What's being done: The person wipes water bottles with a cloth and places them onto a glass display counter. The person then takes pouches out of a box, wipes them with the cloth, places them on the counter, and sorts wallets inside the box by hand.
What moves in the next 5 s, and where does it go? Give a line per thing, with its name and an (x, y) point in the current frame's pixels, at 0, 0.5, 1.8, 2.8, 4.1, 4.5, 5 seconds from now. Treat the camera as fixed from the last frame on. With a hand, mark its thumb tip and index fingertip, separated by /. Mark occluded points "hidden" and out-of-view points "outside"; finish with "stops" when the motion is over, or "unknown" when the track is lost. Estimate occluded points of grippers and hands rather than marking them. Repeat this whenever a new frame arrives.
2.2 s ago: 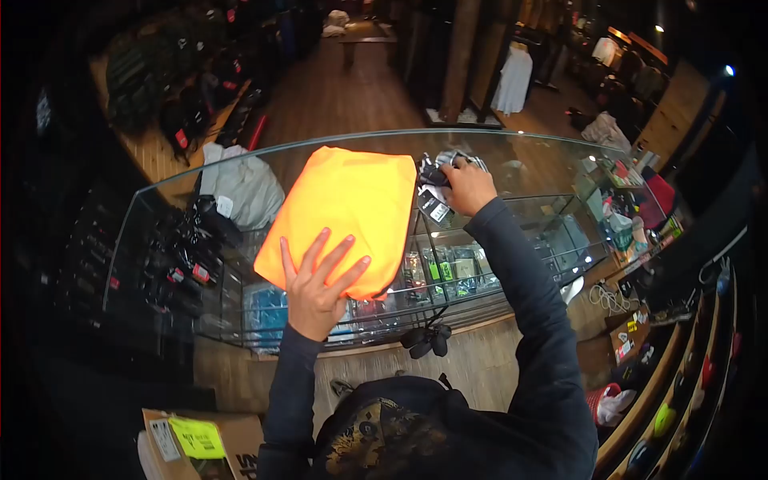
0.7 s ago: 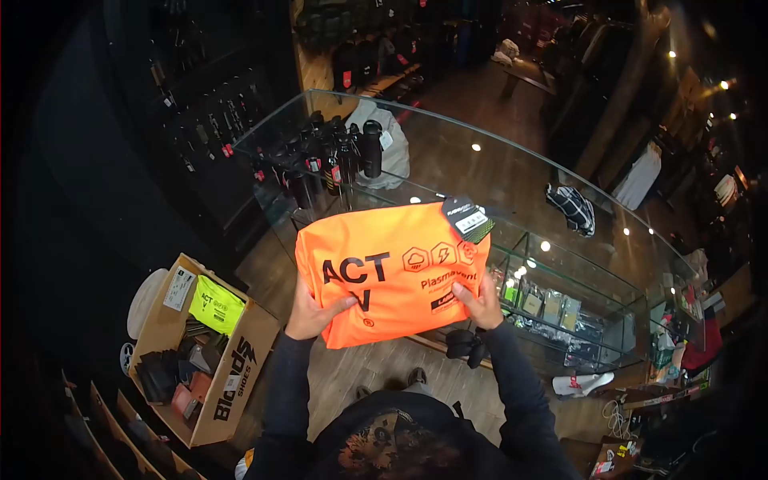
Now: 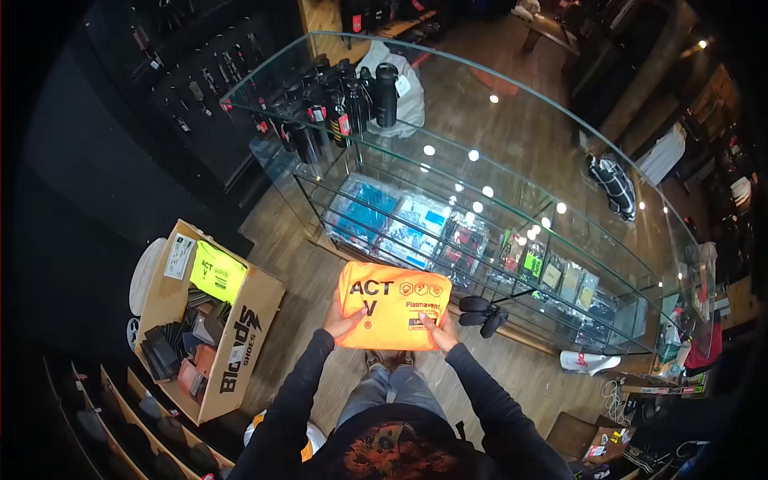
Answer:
orange zip pouch: (392, 307) (391, 294) (456, 238) stops
left hand: (365, 309)/(348, 284) (370, 306)/(359, 274) (440, 254)/(443, 231) (409, 315)/(402, 283) (199, 368)/(171, 360) (189, 323)/(167, 313) (194, 319)/(177, 313)
right hand: (420, 315)/(425, 304) (414, 303)/(418, 296) (455, 258)/(474, 245) (432, 315)/(451, 292) (206, 347)/(192, 323) (205, 299)/(197, 276) (227, 276)/(229, 256)

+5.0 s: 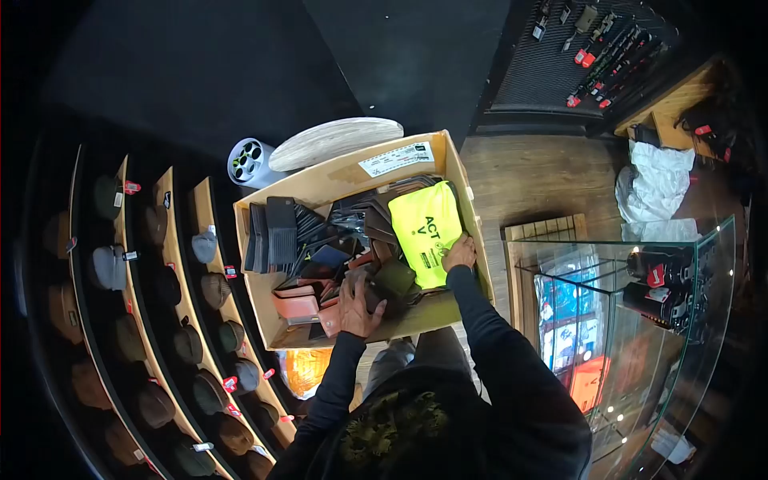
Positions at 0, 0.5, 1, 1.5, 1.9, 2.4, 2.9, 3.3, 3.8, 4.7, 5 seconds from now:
neon yellow zip pouch: (427, 232) (429, 264) (517, 450) outside outside outside outside outside outside outside outside
left hand: (383, 304)/(362, 274) (391, 324)/(375, 288) (484, 431)/(501, 407) outside outside/(646, 475) outside outside/(673, 461) outside/(669, 461) outside/(670, 461) outside/(668, 463) outside/(659, 470)
right hand: (444, 253)/(464, 236) (440, 292)/(456, 277) outside unknown

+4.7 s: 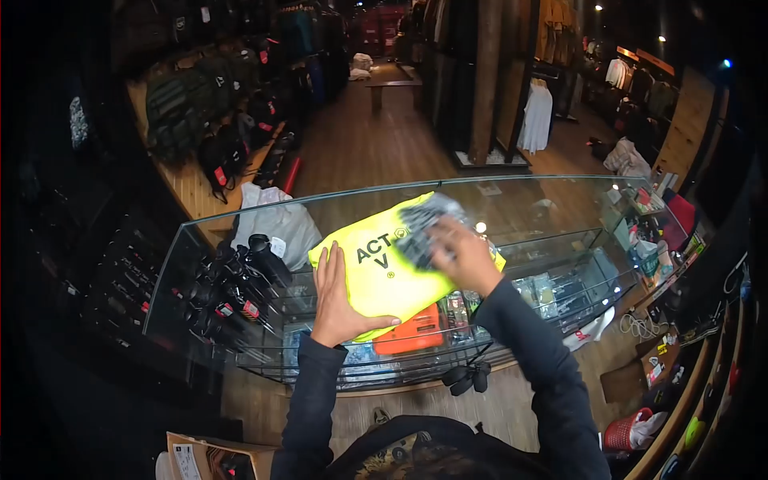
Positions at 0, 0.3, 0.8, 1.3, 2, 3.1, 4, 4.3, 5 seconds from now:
neon yellow zip pouch: (396, 264) (413, 252) (408, 266) (413, 252) (403, 260) (462, 259) (463, 267) (465, 266) (467, 274)
black and white checked cloth: (425, 230) (371, 280) (375, 210) (346, 280) (397, 274) (491, 178) (394, 253) (389, 264) (448, 204)
left hand: (393, 320)/(340, 249) (415, 316)/(349, 263) (402, 324)/(328, 275) (402, 318)/(328, 276) (403, 325)/(338, 267) (477, 330)/(488, 307) (468, 299)/(385, 282) (470, 300)/(380, 286) (452, 303)/(417, 276)
right hand: (434, 251)/(428, 230) (396, 301)/(379, 282) (378, 229)/(380, 225) (359, 303)/(349, 289) (419, 292)/(408, 276) (515, 181)/(507, 175) (412, 241)/(408, 235) (407, 256)/(407, 249) (463, 206)/(456, 199)

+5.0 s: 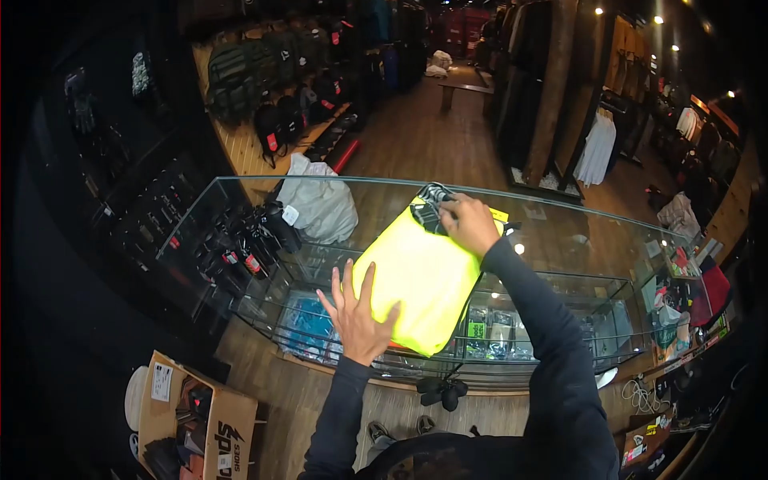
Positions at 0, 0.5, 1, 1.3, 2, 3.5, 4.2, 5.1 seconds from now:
neon yellow zip pouch: (420, 278) (428, 268) (414, 277) (413, 276) (421, 269) (327, 396) (333, 311) (351, 311)
black and white checked cloth: (432, 206) (406, 292) (394, 205) (396, 213) (542, 231) (568, 229) stops
left hand: (398, 303)/(372, 267) (356, 287)/(370, 271) (348, 293)/(312, 265) (396, 292)/(323, 264) (401, 332)/(422, 298) (305, 414)/(292, 391) (313, 327)/(310, 309) (327, 327)/(329, 314)
right hand: (445, 212)/(442, 204) (429, 309)/(415, 299) (400, 212)/(403, 210) (407, 223)/(405, 219) (549, 242)/(547, 233) (354, 405)/(360, 401) (348, 328)/(359, 318) (370, 339)/(363, 327)

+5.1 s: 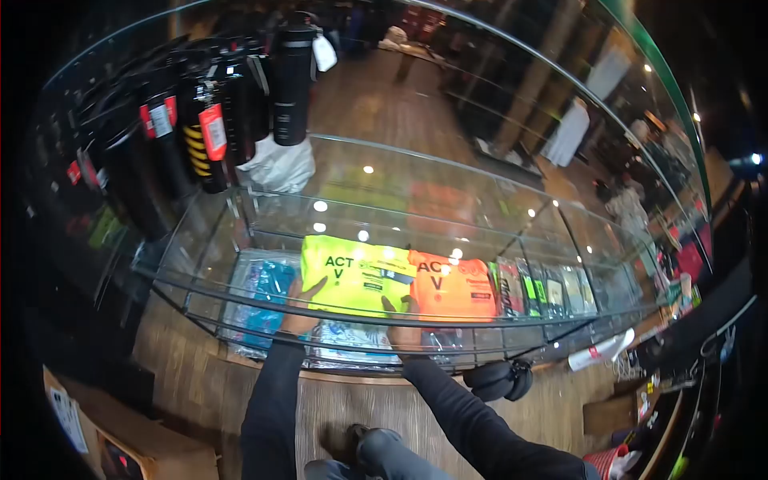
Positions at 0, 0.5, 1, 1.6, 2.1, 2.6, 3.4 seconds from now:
left hand: (323, 305)/(327, 280) (326, 309)/(338, 276) (337, 339)/(321, 304) unknown
right hand: (395, 319)/(384, 300) (401, 319)/(395, 296) (408, 347)/(408, 319) outside/(232, 457) unknown

